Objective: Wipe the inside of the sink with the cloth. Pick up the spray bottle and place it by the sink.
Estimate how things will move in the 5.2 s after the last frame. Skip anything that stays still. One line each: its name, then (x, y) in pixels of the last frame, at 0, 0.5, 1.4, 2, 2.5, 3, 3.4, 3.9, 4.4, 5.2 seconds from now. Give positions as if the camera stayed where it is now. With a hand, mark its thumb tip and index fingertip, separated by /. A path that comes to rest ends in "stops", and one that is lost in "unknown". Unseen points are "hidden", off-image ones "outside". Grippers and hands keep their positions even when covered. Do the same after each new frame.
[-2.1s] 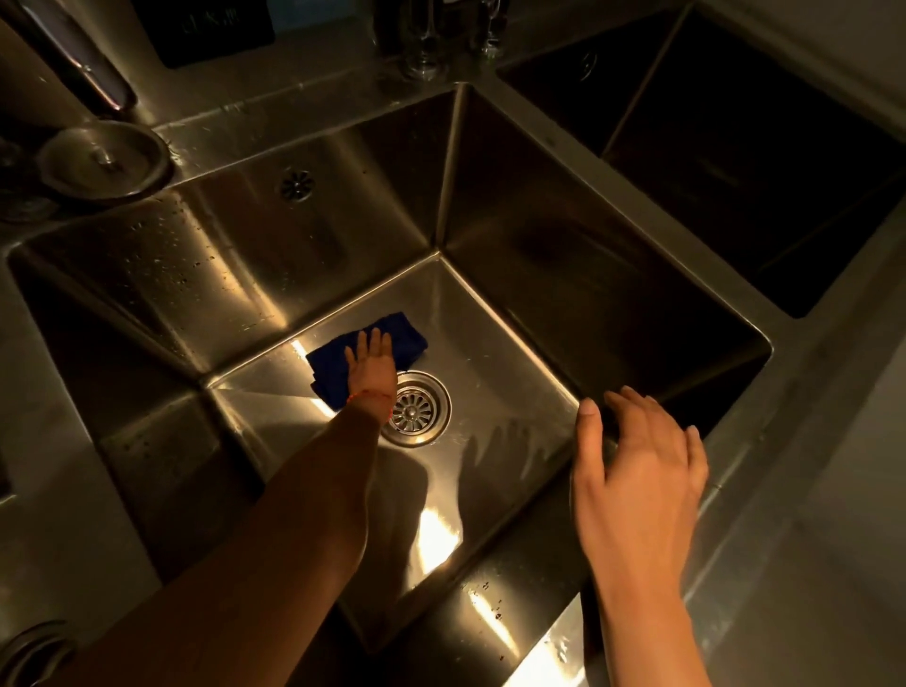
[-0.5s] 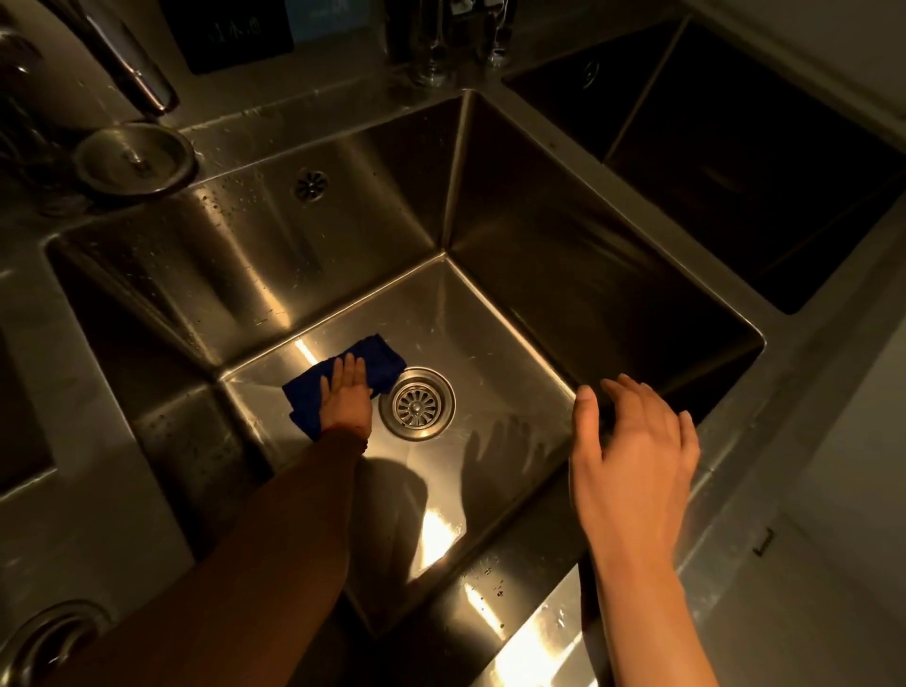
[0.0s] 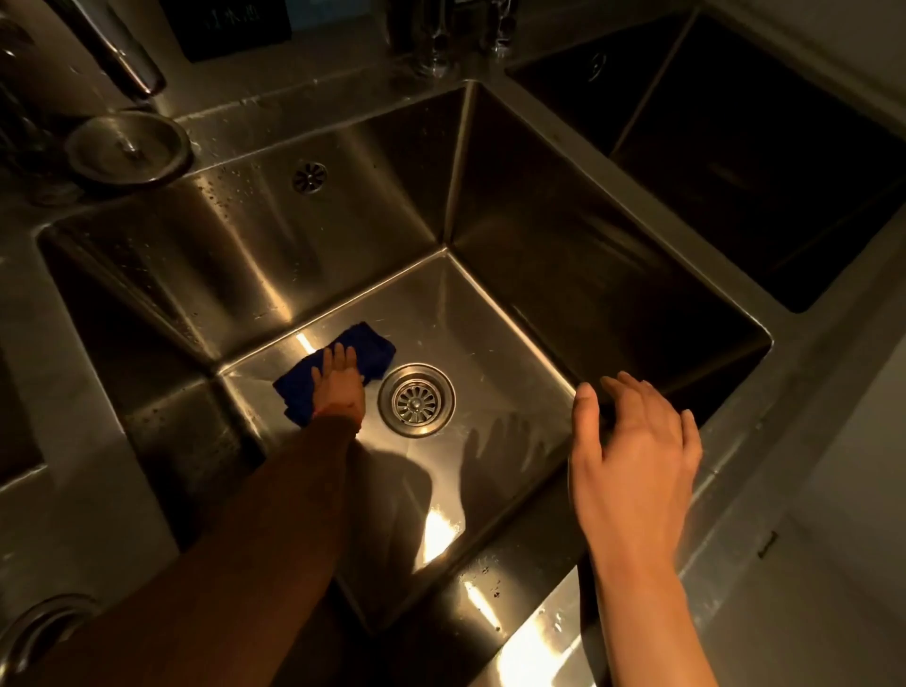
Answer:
blue cloth: (333, 371) (335, 373) (373, 443) (418, 454) (447, 456) (426, 465) (425, 464) (425, 461) (446, 394) (454, 324)
left hand: (353, 374)/(344, 341) (354, 381)/(350, 343) (398, 450)/(388, 412) (432, 468)/(437, 426) (455, 468)/(465, 429) (442, 479)/(442, 436) (433, 479)/(435, 435) (429, 467)/(434, 430) (447, 399)/(456, 353) (440, 420)/(479, 312)
right hand: (586, 389)/(599, 377) (583, 386)/(597, 377) (585, 390)/(599, 380) (586, 389)/(600, 379) (586, 390)/(599, 381) (586, 391)/(600, 381) (584, 391)/(599, 381) (578, 393)/(595, 381) (557, 409)/(574, 393) (499, 418)/(522, 318)

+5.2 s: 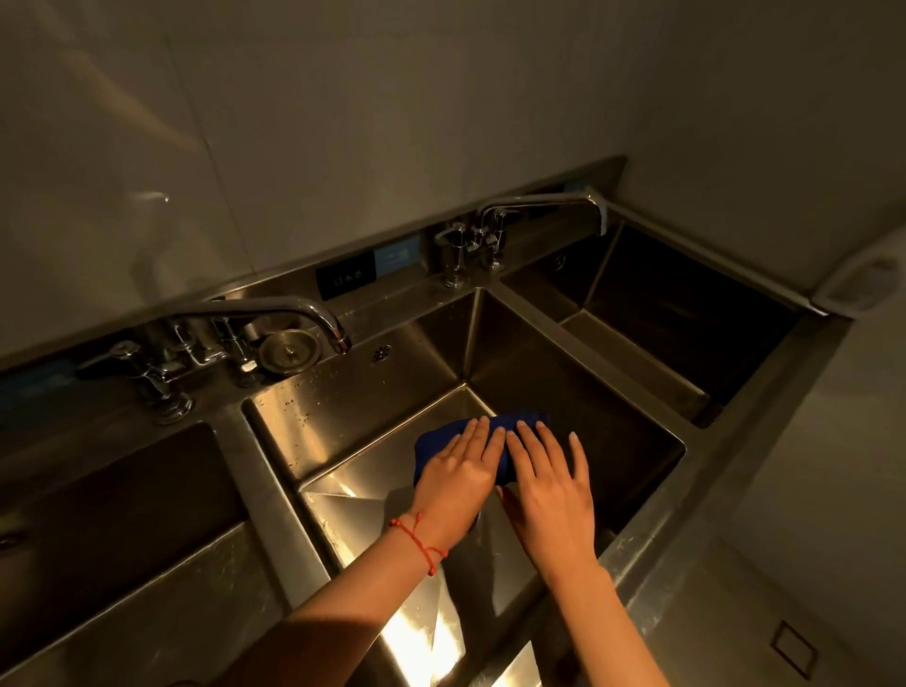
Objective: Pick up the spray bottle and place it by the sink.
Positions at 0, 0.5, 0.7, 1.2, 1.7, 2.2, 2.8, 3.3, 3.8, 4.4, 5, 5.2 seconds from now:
blue cloth: (481, 446) (505, 441) (518, 431) (591, 394) (755, 370) (842, 341) (836, 278) (850, 270) (837, 257) (819, 248) (806, 240) (783, 242)
white spray bottle: (866, 276) (866, 276) (866, 276) (866, 276) (866, 276) (866, 276) (866, 276) (866, 276) (866, 276) (873, 254) (855, 252) (838, 249)
left hand: (476, 505)/(495, 438) (478, 526)/(497, 456) (492, 521)/(500, 436) (546, 467)/(580, 392) (713, 409)/(752, 358) (849, 351)/(831, 323) (828, 267)/(825, 260) (847, 267)/(836, 259) (844, 246)/(815, 247) (838, 233)/(793, 248) (825, 225)/(780, 242) (791, 233)/(763, 240)
right hand: (511, 501)/(518, 441) (525, 462)/(530, 421) (538, 453)/(555, 409) (604, 451)/(634, 379) (797, 415)/(817, 365) outside outside outside (888, 276)/outside (873, 250)/outside (858, 241)/(884, 239) (840, 239)/(873, 227)

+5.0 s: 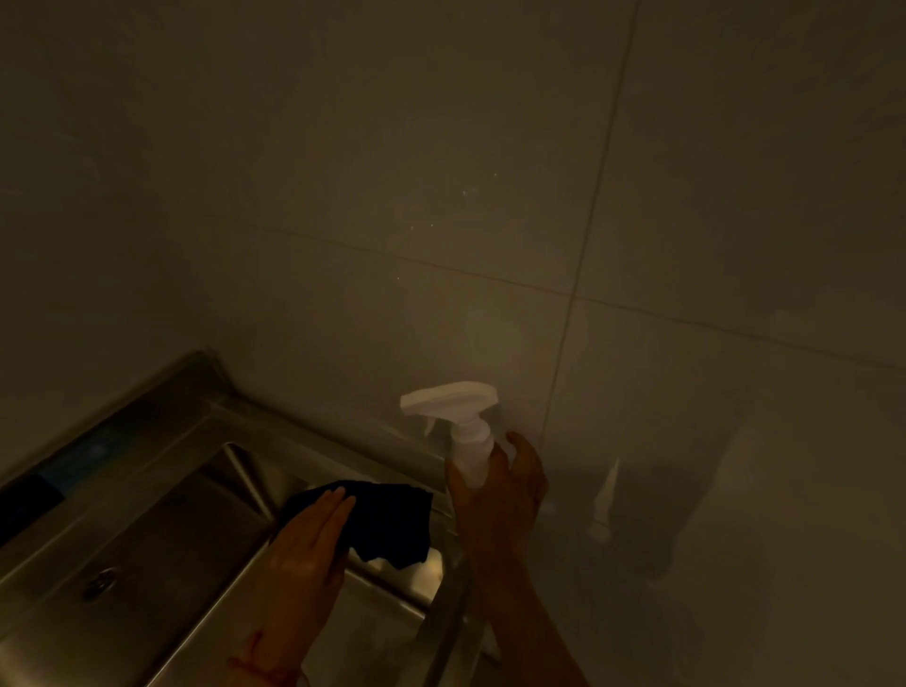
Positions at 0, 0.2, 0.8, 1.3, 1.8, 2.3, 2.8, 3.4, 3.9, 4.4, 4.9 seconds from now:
blue cloth: (355, 520) (333, 523) (228, 575) (150, 672) outside hidden hidden hidden hidden hidden hidden
white spray bottle: (473, 458) (446, 467) (349, 495) (291, 533) (205, 652) outside hidden hidden hidden hidden hidden
left hand: (347, 515)/(344, 508) (323, 524)/(319, 513) (210, 603)/(201, 565) outside/(113, 671) outside unknown
right hand: (451, 467)/(486, 448) (422, 477)/(460, 441) (323, 508)/(356, 468) (256, 572)/(296, 494) outside/(213, 581) outside unknown

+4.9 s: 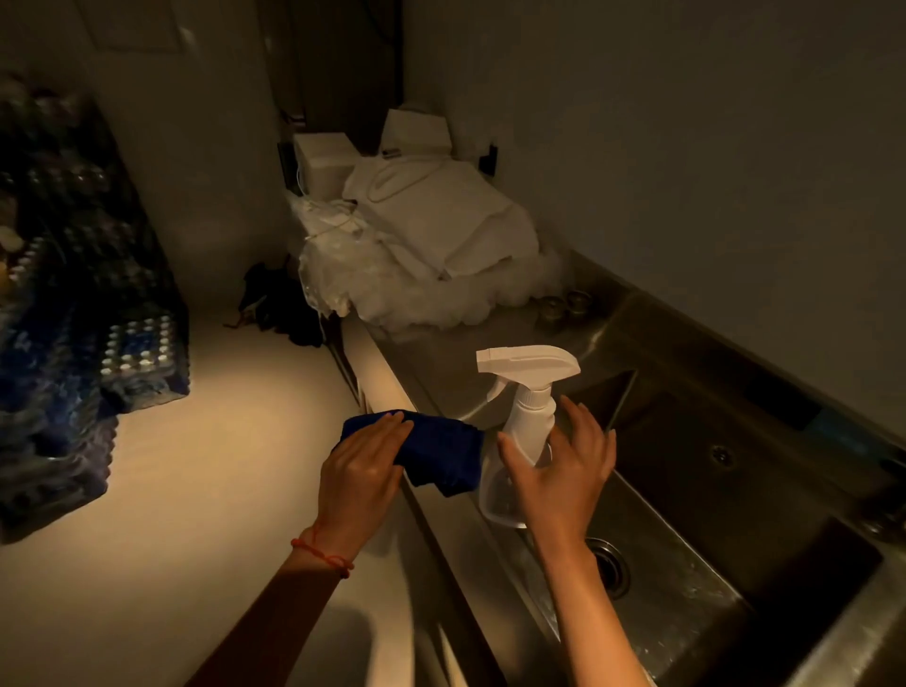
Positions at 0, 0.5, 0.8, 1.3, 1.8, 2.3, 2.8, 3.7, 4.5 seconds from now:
blue cloth: (412, 448) (420, 379) (433, 354) (465, 316) (502, 295) (548, 301) (594, 308) (627, 304) (637, 314)
white spray bottle: (525, 435) (503, 366) (508, 342) (530, 324) (566, 317) (616, 323) (662, 327) (698, 319) (704, 321)
left hand: (386, 484)/(400, 432) (403, 394)/(412, 364) (419, 353)/(424, 336) (463, 304)/(462, 306) (501, 281)/(505, 290) (545, 290)/(549, 293) (588, 301)/(595, 299) (624, 296)/(624, 298) (630, 308)/(637, 308)
right hand: (501, 432)/(535, 414) (486, 362)/(514, 351) (493, 339)/(520, 330) (513, 319)/(542, 314) (550, 310)/(575, 312) (599, 313)/(631, 320) (644, 321)/(669, 326) (683, 310)/(707, 320) (686, 315)/(720, 325)

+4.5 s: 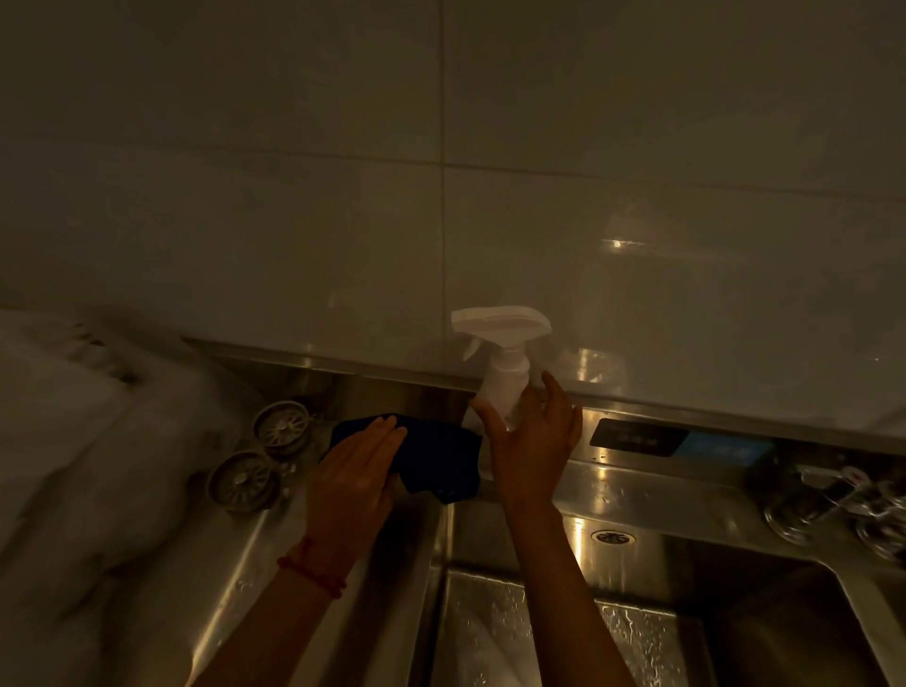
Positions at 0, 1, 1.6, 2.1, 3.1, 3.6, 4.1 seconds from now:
blue cloth: (406, 453) (431, 519) (560, 534) (637, 495) (618, 486) stops
left hand: (389, 457)/(396, 432) (414, 551)/(424, 505) (516, 589)/(545, 537) (594, 536)/(635, 496) (592, 531)/(618, 491) (594, 534)/(616, 494) (626, 518)/(623, 463)
right hand: (475, 399)/(522, 380) (441, 572)/(469, 510) (591, 590)/(601, 531) (686, 536)/(681, 485) (664, 524)/(650, 480) (657, 535)/(647, 485) (646, 518)/(649, 466)

